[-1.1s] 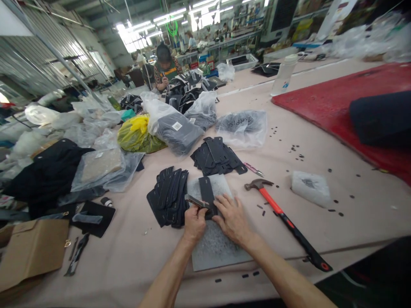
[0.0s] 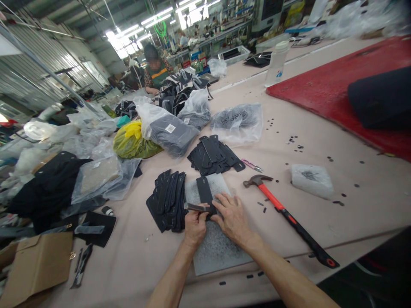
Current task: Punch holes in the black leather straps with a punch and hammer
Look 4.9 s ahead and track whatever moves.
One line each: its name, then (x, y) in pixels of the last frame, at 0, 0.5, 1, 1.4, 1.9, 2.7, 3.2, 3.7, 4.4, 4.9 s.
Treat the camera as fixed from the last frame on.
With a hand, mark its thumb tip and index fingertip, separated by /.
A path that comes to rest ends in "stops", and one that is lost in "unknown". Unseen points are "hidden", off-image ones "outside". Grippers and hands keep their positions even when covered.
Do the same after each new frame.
claw hammer with red and black handle: (287, 216) (287, 216) (284, 221) (278, 205) (265, 218) (261, 215) (277, 210) (283, 217) stops
metal hole punch: (196, 207) (205, 206) (210, 210) (210, 205) (209, 205) (210, 207) (207, 204) (181, 194) (193, 203) (197, 205)
left hand: (205, 211)/(209, 207) (208, 212)/(212, 206) (208, 213)/(211, 212) (207, 214)/(210, 213) (207, 213)/(210, 212) (207, 213)/(210, 211) (206, 212)/(209, 212) (192, 201)/(196, 201) (197, 211)/(201, 207) (198, 212)/(203, 209)
right hand: (216, 214)/(211, 202) (223, 213)/(219, 200) (272, 215)/(275, 215) (259, 209)/(265, 217) (248, 221)/(257, 228) (244, 222)/(258, 230) (249, 212)/(244, 200) (216, 217)/(208, 205) (221, 220)/(218, 223) (211, 213)/(211, 219)

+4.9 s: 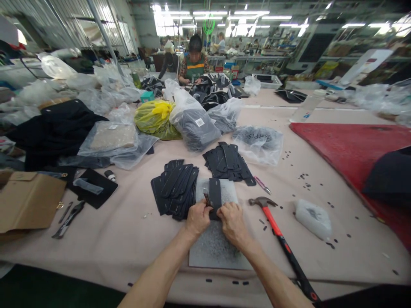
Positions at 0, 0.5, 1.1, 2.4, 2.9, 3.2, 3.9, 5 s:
claw hammer with red and black handle: (281, 240) (281, 240) (281, 240) (280, 240) (289, 234) (288, 236) (282, 232) (283, 241)
metal hole punch: (208, 200) (208, 200) (210, 202) (219, 208) (222, 208) (223, 207) (221, 206) (198, 196)
left hand: (208, 207)/(212, 206) (209, 207)/(213, 205) (217, 207)/(220, 206) (218, 212)/(222, 209) (217, 213)/(221, 214) (217, 213)/(221, 213) (217, 213)/(220, 214) (207, 203)/(209, 204)
right hand: (221, 212)/(218, 218) (224, 210)/(220, 209) (231, 226)/(224, 220) (275, 234)/(278, 235) (288, 234)/(284, 232) (284, 236)/(278, 228) (279, 230)/(273, 232) (218, 215)/(221, 209)

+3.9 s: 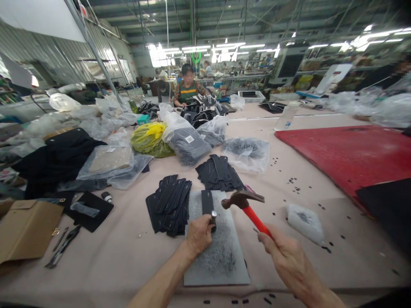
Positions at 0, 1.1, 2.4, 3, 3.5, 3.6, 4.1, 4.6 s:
claw hammer with red and black handle: (270, 240) (280, 252) stops
metal hole punch: (213, 218) (190, 210) (196, 218) (207, 224) (190, 225) (187, 223) (201, 203) (204, 206)
black leather strap: (208, 210) (209, 211) (216, 174) (223, 177) stops
black leather strap: hidden hidden hidden (167, 207) (212, 219) (215, 232) (216, 235) (217, 241)
left hand: (209, 226)/(213, 226) (199, 217)/(201, 218) (197, 228)/(200, 221) (204, 235)/(206, 229) (195, 228)/(201, 224) (194, 224)/(199, 222) (207, 209)/(211, 209) (210, 210)/(214, 210)
right hand: (261, 235)/(259, 239) (211, 229)/(213, 221) (188, 182)/(193, 176) (159, 208)/(162, 206) (221, 231)/(207, 223) (226, 248)/(211, 239) (230, 262)/(213, 245) (232, 269)/(214, 253)

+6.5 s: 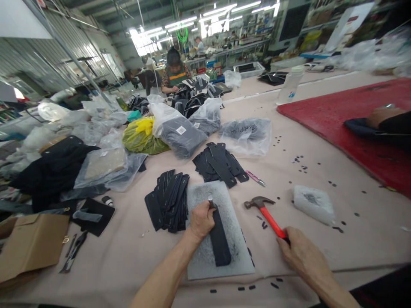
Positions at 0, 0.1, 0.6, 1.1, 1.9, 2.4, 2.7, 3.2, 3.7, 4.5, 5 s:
claw hammer with red and black handle: (286, 240) (284, 242) (278, 214) (259, 236) (264, 234) (264, 234) (264, 234) (264, 234) (268, 237) (279, 200) (289, 215)
right hand: (281, 235)/(284, 238) (275, 238)/(281, 244) (263, 205)/(270, 219) (248, 224)/(254, 234) unknown

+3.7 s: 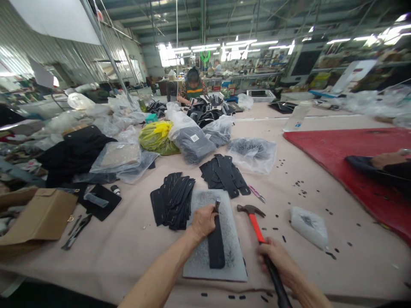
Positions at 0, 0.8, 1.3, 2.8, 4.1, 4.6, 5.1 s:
claw hammer with red and black handle: (263, 248) (280, 206) (287, 219) (272, 240) stops
metal hole punch: (216, 207) (215, 206) (216, 208) (198, 210) (209, 220) (207, 207) (204, 206)
black leather strap: (216, 240) (216, 240) (216, 240) (216, 225) (216, 213) (215, 203) (214, 204)
left hand: (214, 213)/(216, 214) (213, 213)/(216, 213) (213, 214)/(215, 214) (204, 216)/(208, 218) (214, 226)/(219, 223) (212, 213)/(216, 210) (212, 212)/(216, 210)
right hand: (257, 250)/(260, 247) (266, 206)/(270, 214) (271, 206)/(270, 215) (215, 244)/(212, 220) (221, 236)/(219, 216) (218, 221)/(218, 205) (221, 225)/(218, 207)

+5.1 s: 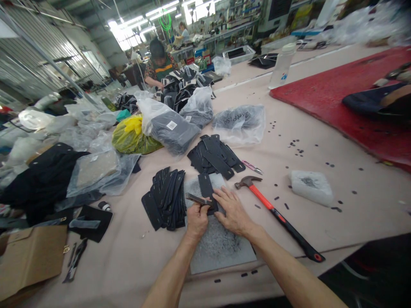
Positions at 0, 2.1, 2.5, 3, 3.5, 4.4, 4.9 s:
claw hammer with red and black handle: (275, 212) (290, 213) (280, 213) (280, 219) stops
metal hole punch: (197, 199) (210, 200) (211, 201) (207, 197) (192, 202) (197, 201) (198, 202)
left hand: (206, 204)/(210, 200) (209, 207)/(212, 207) (209, 207)/(213, 206) (210, 206)/(214, 204) (200, 208)/(204, 206) stops
right hand: (219, 214)/(212, 196) (267, 213)/(272, 222) (272, 208)/(280, 222) (217, 212)/(209, 199) (219, 215)/(211, 206) (218, 214)/(213, 210) (217, 213)/(214, 212)

